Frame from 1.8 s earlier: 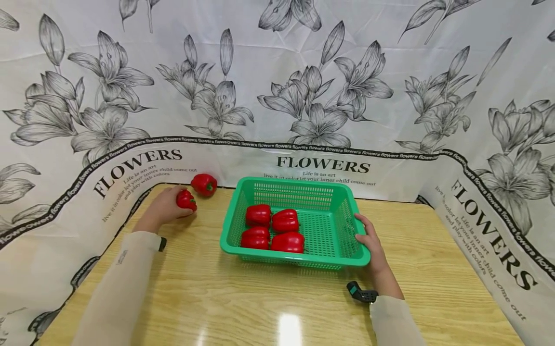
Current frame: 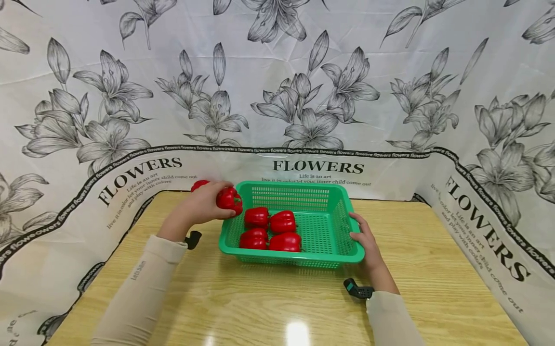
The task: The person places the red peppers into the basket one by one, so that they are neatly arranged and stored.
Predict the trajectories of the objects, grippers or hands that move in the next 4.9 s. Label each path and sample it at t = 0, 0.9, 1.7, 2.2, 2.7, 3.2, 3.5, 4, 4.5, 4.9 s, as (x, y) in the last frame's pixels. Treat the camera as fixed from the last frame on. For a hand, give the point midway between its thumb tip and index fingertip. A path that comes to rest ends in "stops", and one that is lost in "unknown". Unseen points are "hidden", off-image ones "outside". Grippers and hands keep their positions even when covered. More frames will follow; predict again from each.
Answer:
red bell pepper: (229, 201) (260, 210) (278, 214) (292, 219) (304, 221) (315, 225) (318, 228) (320, 233) (320, 238) (320, 240)
left hand: (244, 199) (275, 208) (293, 213) (307, 215) (319, 217) (331, 221) (335, 224) (337, 232) (338, 237) (338, 240)

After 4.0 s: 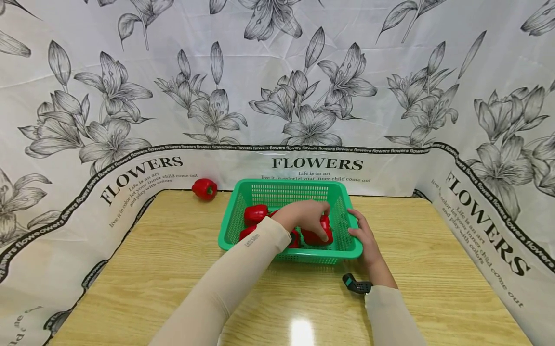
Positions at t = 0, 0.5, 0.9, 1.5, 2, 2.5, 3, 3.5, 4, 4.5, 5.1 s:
left hand: (335, 228) (336, 233) (337, 237) (336, 239) (335, 236) (329, 235) (320, 227) (305, 213) (285, 198) (264, 188) (246, 181)

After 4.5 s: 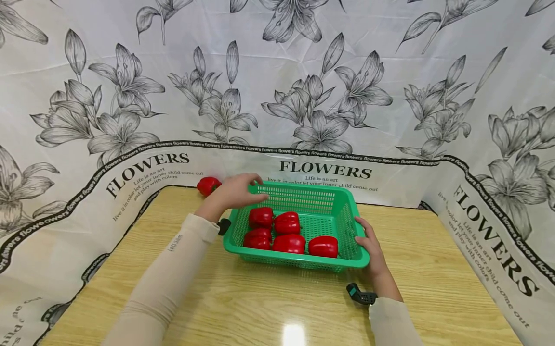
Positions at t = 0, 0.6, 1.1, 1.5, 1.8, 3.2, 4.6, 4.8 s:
left hand: (274, 191) (255, 183) (244, 181) (239, 183) (237, 185) (226, 190) (224, 184) (224, 184)

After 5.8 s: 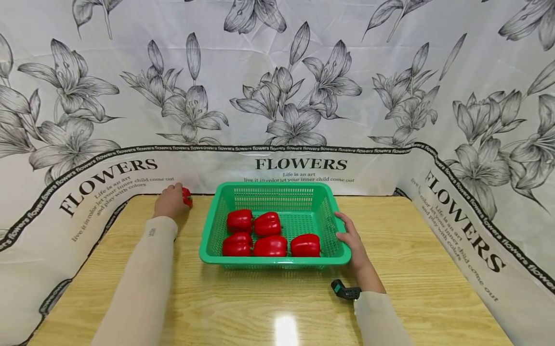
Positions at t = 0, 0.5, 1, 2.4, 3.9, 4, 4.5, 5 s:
red bell pepper: (184, 197) (181, 194) (185, 189) (215, 179) (246, 192) (248, 193) (259, 197) (269, 200)
left hand: (195, 195) (194, 195) (199, 191) (231, 178) (263, 192) (264, 193) (275, 196) (284, 199)

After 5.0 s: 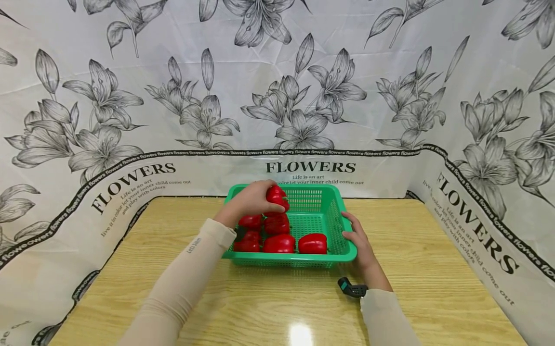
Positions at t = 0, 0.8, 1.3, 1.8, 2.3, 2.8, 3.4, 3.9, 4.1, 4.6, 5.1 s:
red bell pepper: (277, 200) (290, 204) (296, 206) (302, 209) (305, 213) (306, 218) stops
left hand: (291, 199) (304, 205) (311, 205) (316, 206) (321, 209) (322, 214) (323, 219) (323, 218) (324, 218) (324, 218) (322, 213)

